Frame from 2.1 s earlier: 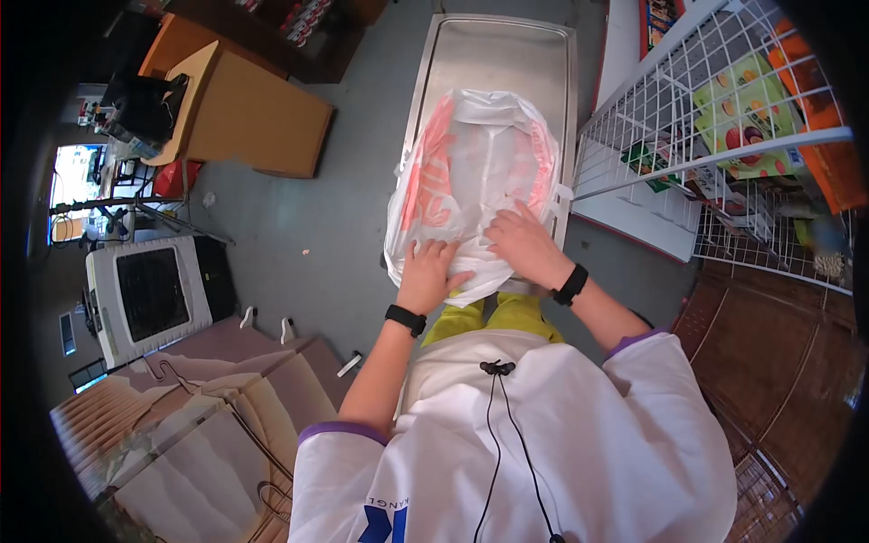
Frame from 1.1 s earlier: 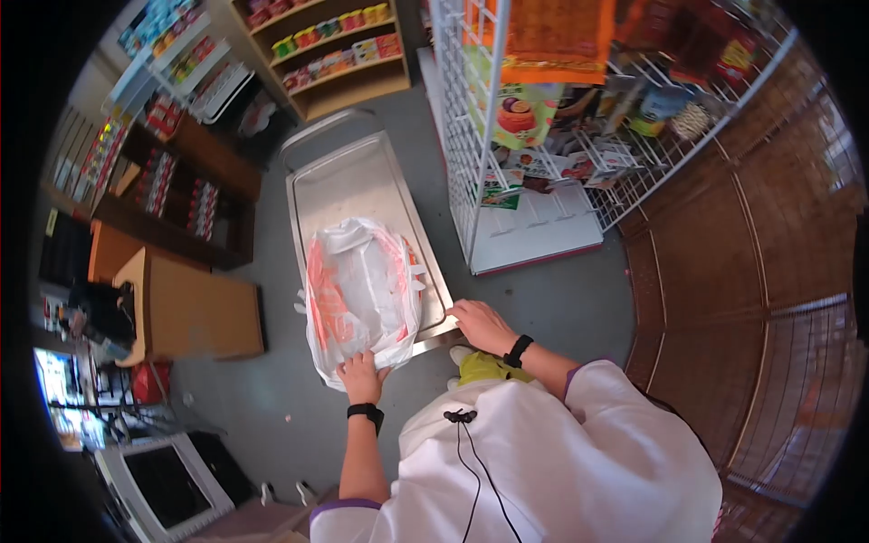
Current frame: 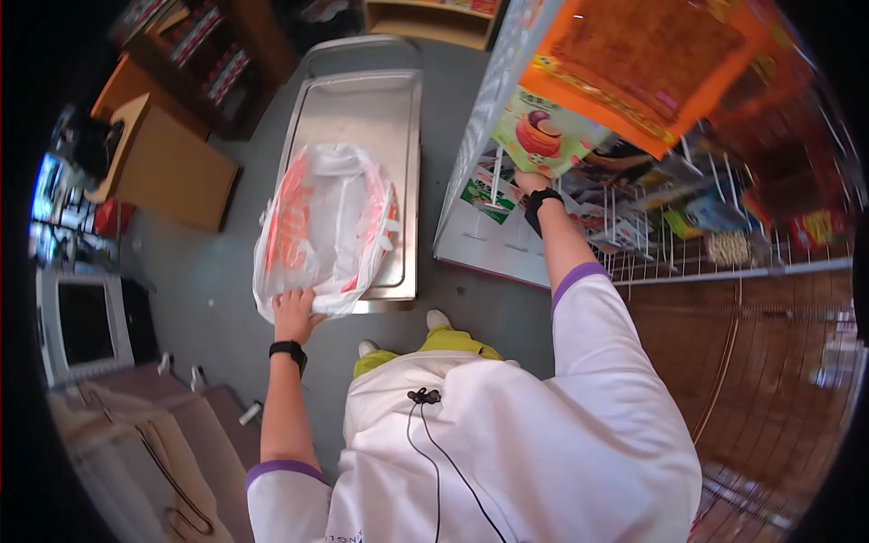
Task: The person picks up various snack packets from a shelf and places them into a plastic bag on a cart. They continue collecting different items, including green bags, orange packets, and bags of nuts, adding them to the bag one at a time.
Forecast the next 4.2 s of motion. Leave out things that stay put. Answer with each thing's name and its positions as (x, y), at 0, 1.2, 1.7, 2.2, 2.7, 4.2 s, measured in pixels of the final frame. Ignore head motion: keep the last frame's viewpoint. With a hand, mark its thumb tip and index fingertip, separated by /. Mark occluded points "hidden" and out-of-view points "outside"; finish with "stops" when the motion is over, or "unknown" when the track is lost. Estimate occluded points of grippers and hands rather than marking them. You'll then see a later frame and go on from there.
white plastic bag with red print: (327, 228) (316, 225) (313, 226) (311, 227) (309, 229) (285, 242)
green and white snack packets: (492, 193) (477, 202) (476, 214) (481, 229) (486, 251) (315, 275)
left hand: (322, 317)/(310, 294) (316, 316)/(305, 292) (314, 315)/(303, 290) (314, 315)/(303, 291) (314, 316)/(302, 292) (293, 319)/(251, 280)
right hand: (514, 165)/(517, 158) (490, 184)/(488, 175) (488, 197)/(492, 194) (492, 212)/(486, 206) (501, 231)/(502, 209) (297, 275)/(283, 270)

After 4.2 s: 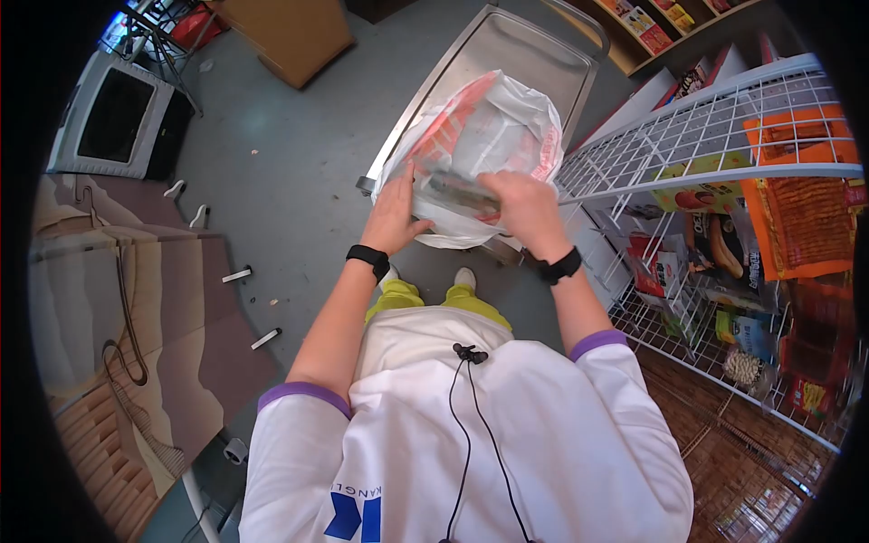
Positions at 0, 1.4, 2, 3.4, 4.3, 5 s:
white plastic bag with red print: (475, 152) (495, 163) (485, 159) (488, 163) (479, 153) (505, 164)
green and white snack packets: (459, 194) (463, 208) (453, 209) (457, 207) (466, 208) (459, 213)
white beef jerky packets: hidden (650, 231) hidden (619, 275) (579, 206) (480, 198)
left hand: (430, 225)/(413, 163) (430, 226)/(438, 190) (423, 225)/(426, 192) (427, 224)/(429, 192) (428, 227)/(433, 192) (439, 221)/(459, 181)
right hand: (501, 196)/(488, 183) (671, 257)/(672, 247) (662, 230)/(661, 218) (644, 277)/(641, 268) (643, 238)/(641, 226) (510, 225)/(505, 215)

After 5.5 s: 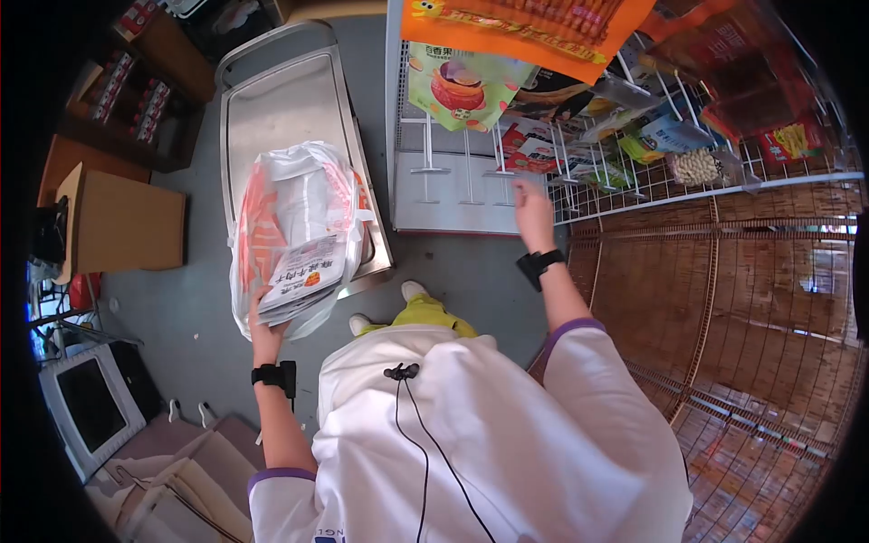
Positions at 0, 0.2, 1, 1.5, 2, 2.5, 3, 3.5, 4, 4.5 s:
white plastic bag with red print: (299, 228) (297, 231) (296, 232) (295, 230) (298, 231) (295, 228) (282, 245) (288, 228) (287, 232) (303, 237)
white beef jerky packets: (304, 274) (302, 274) (304, 274) (302, 275) (304, 276) (304, 275) (301, 279) (294, 290) stops
red and white snack packets: (528, 147) (528, 147) (526, 159) (528, 190) (511, 198) (509, 246) (267, 243) (280, 256) (305, 238) (320, 242)
left hand: (290, 316)/(272, 289) (289, 314)/(272, 289) (287, 313)/(272, 293) (285, 313)/(272, 293) (287, 318)/(271, 296) (291, 317)/(270, 296) (288, 321)/(266, 298) (289, 323)/(263, 298) (269, 351)/(236, 294) (233, 288)/(228, 271)
right hand: (522, 196)/(516, 186) (544, 148)/(539, 136) (536, 121)/(543, 116) (547, 166)/(549, 164) (529, 179)/(531, 170) (523, 228)/(520, 210) (286, 230)/(255, 224) (281, 274)/(275, 271) (309, 289)/(293, 267) (431, 217)/(427, 204)

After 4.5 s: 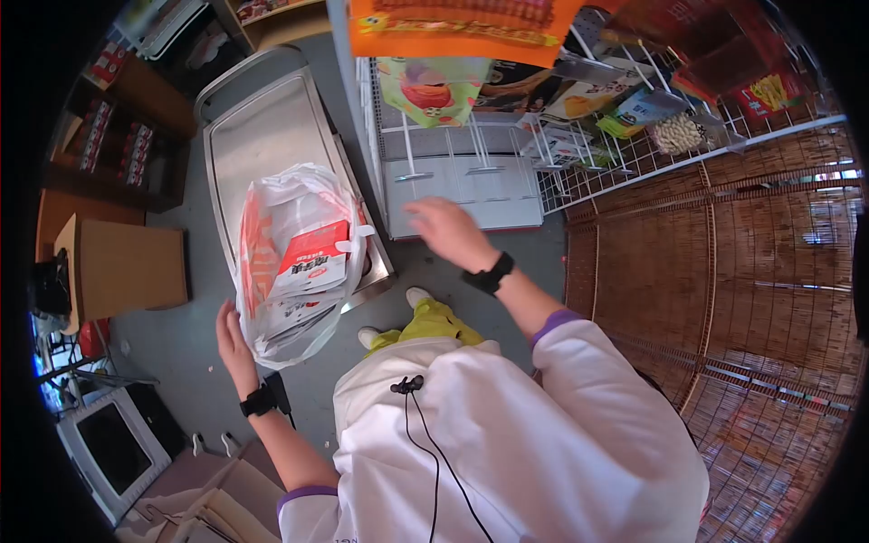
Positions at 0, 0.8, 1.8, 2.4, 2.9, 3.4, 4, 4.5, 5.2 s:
white spicy strip snack packets: (557, 147) (557, 147) (557, 147) (559, 155) (552, 161) (559, 167) (554, 189) (558, 195) (563, 236)
left hand: (236, 317)/(230, 301) (376, 397)/(372, 393) (469, 406)/(463, 404) (454, 397)/(446, 396) (454, 398)/(447, 396) (455, 397)/(448, 395) (450, 390)/(443, 388) (449, 383)/(444, 380) (349, 376)/(344, 370)
right hand: (417, 223)/(411, 210) (577, 186)/(572, 177) (552, 103)/(549, 93) (550, 110)/(547, 103) (562, 156)/(560, 136) (560, 145)/(560, 141) (566, 165)/(566, 164) (575, 174)/(565, 147) (584, 221)/(572, 203)

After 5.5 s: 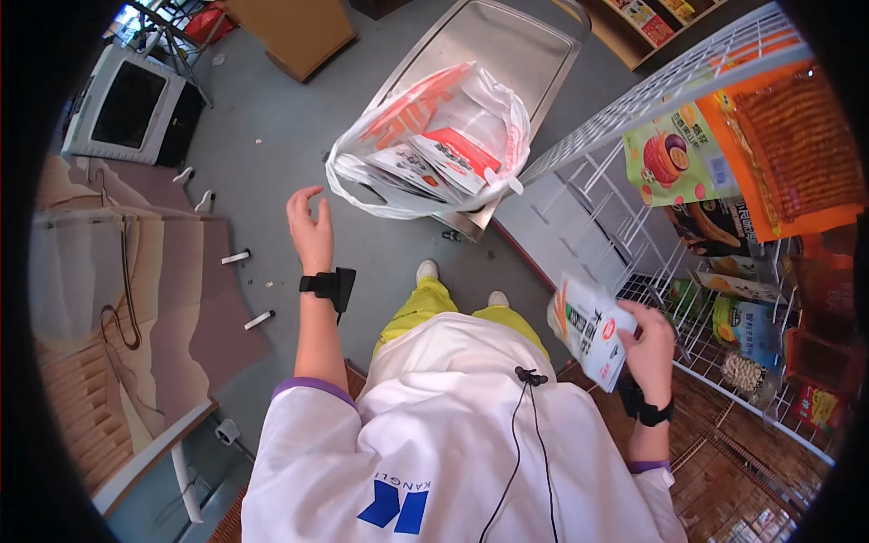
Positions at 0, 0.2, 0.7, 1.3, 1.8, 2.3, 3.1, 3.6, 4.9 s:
white spicy strip snack packets: (591, 329) (545, 202) (464, 127) (458, 126) (477, 137) (471, 136) (485, 138) stops
left hand: (323, 200)/(318, 190) (337, 188)/(327, 172) (352, 196)/(340, 170) (354, 197)/(331, 166) (356, 197)/(332, 168) (362, 192)/(339, 163) (366, 189)/(343, 159) (370, 190)/(346, 158) (388, 330)/(374, 320)
right hand: (625, 335)/(626, 308) (617, 238)/(617, 194) (476, 162)/(465, 149) (457, 138)/(437, 108) (471, 170)/(473, 142) (437, 148)/(463, 120) (493, 166)/(489, 146) (551, 232)/(548, 208) (680, 299)/(689, 291)

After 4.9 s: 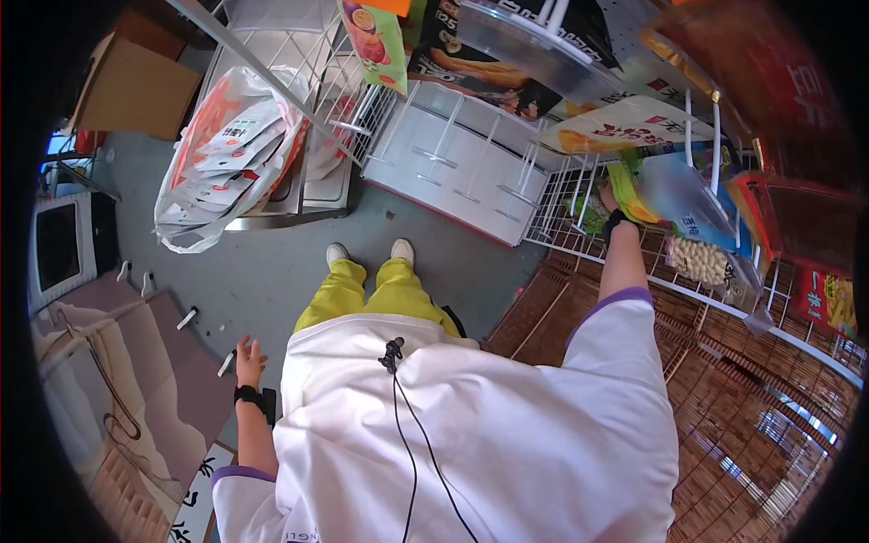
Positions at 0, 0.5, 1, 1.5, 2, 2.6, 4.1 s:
white plastic bag with red print: (231, 156) (231, 156) (231, 156) (231, 156) (231, 156) (231, 156) (208, 161)
lime green snack packets: (588, 213) (587, 216) (578, 230) (572, 245) (565, 252) (556, 259) (160, 142)
left hand: (257, 341)/(250, 336) (265, 303)/(264, 298) (269, 326)/(269, 323) (274, 307)/(273, 303) (275, 312)/(274, 307) (267, 306)/(267, 301) (148, 194)/(145, 177)
right hand: (595, 184)/(604, 172) (601, 203)/(610, 196) (606, 212)/(605, 208) (604, 234)/(597, 219) (594, 248)/(595, 219) (590, 262)/(614, 235) (171, 134)/(172, 135)

